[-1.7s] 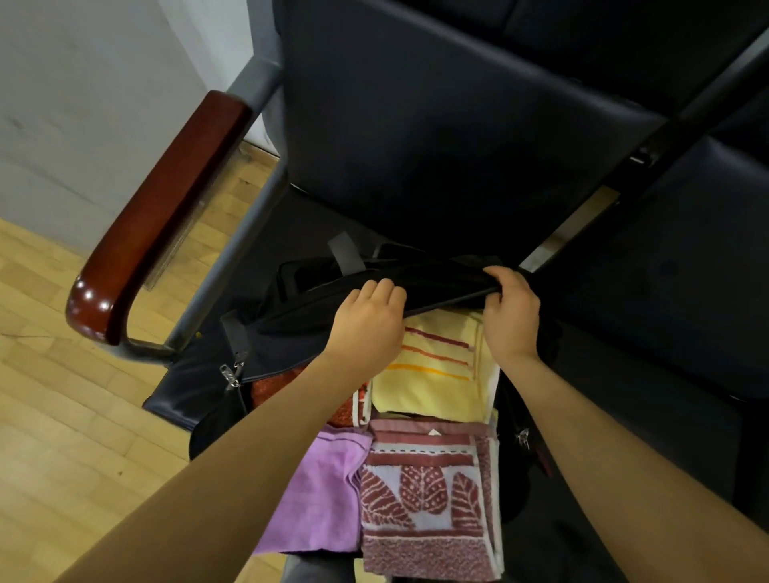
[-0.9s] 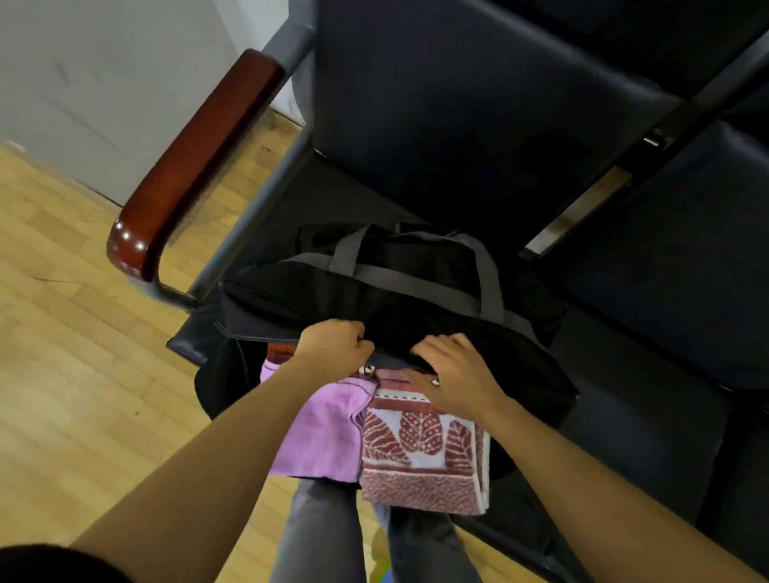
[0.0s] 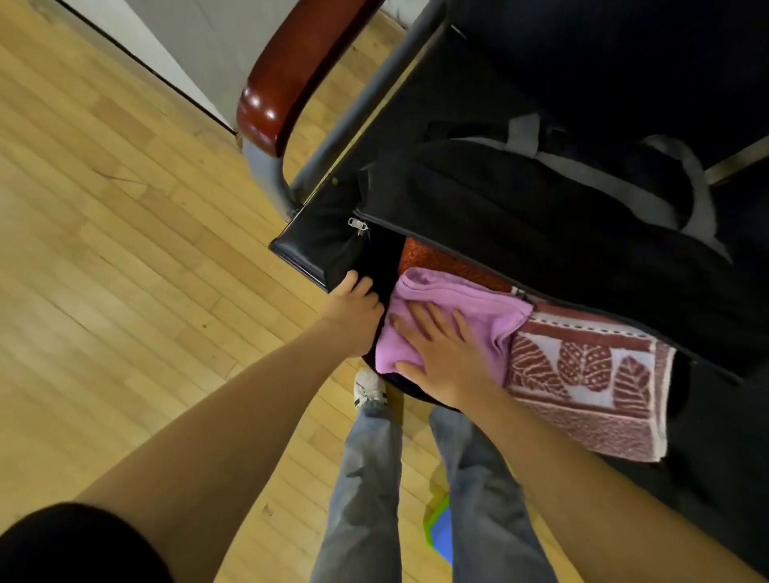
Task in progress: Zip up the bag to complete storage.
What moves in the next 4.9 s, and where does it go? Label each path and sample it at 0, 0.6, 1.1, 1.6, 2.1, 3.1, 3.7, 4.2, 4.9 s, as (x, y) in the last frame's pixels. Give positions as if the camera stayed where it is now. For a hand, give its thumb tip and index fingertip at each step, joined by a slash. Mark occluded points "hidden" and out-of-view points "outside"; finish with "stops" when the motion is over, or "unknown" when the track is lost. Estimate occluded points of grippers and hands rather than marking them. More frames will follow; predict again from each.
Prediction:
black duffel bag with gray handles: (529, 270) (538, 283) (547, 286) (554, 284) (563, 285) (562, 287) (619, 290) (586, 262) (576, 267)
folded purple towel: (451, 325) (464, 321) (477, 306) stops
left hand: (376, 319)/(381, 296) (405, 357)/(384, 344) (433, 380)/(429, 360) (466, 388)/(453, 372) (504, 431)/(486, 417) (582, 442)/(547, 429) (631, 382)/(572, 370) (613, 287)/(605, 276) (604, 311)/(601, 298)
right hand: (401, 361)/(406, 318) (400, 333)/(399, 297) (434, 396)/(441, 390) (509, 410)/(512, 421) (537, 467)/(539, 460) (635, 511)/(637, 492) (711, 439)/(709, 445) (691, 326)/(682, 331) (738, 326)/(735, 313)

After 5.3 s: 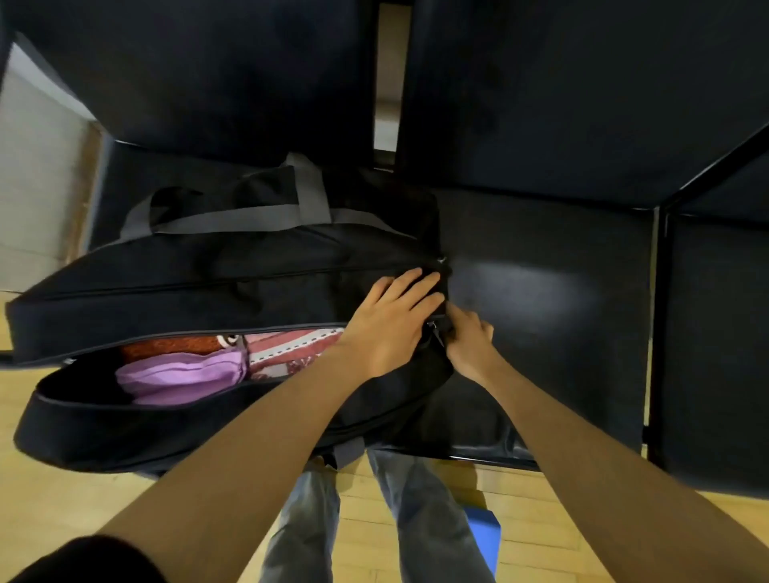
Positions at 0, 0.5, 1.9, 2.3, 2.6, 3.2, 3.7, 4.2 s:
black duffel bag with gray handles: (246, 313) (247, 307) (240, 327) (243, 329) (245, 328) (241, 332) (205, 347) (207, 352)
left hand: (413, 326)/(432, 293) (423, 307)/(434, 288) (444, 350)/(442, 347) (442, 363)/(434, 370) (431, 381)/(433, 369) (387, 399)/(389, 390) (324, 408)/(344, 396) (369, 392)/(360, 397)
right hand: (447, 322)/(429, 306) (436, 321)/(431, 306) (470, 316)/(468, 340) (475, 332)/(471, 341) (503, 326)/(482, 326) (497, 330)/(483, 323) (419, 353)/(411, 321) (398, 392)/(388, 377)

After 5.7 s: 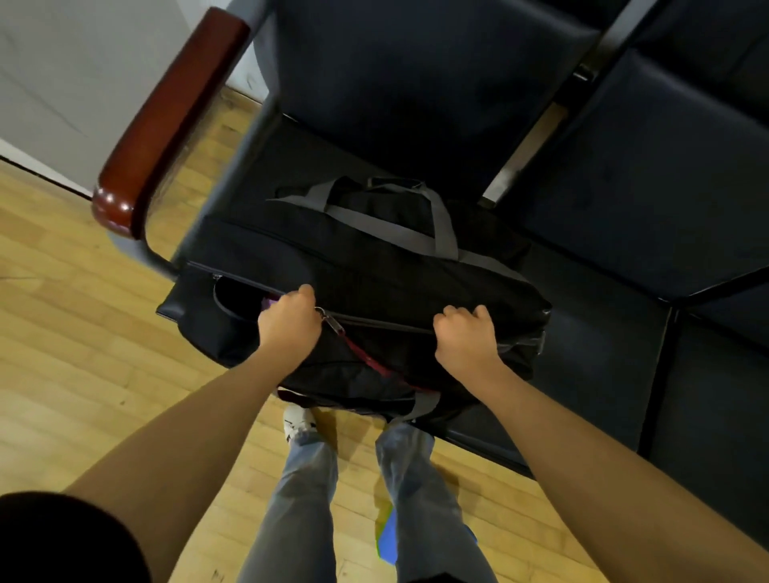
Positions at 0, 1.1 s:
black duffel bag with gray handles: (367, 301) (341, 282)
left hand: (310, 304)/(305, 301) (177, 278)/(182, 284)
right hand: (448, 339)/(445, 333) (250, 308)/(242, 290)

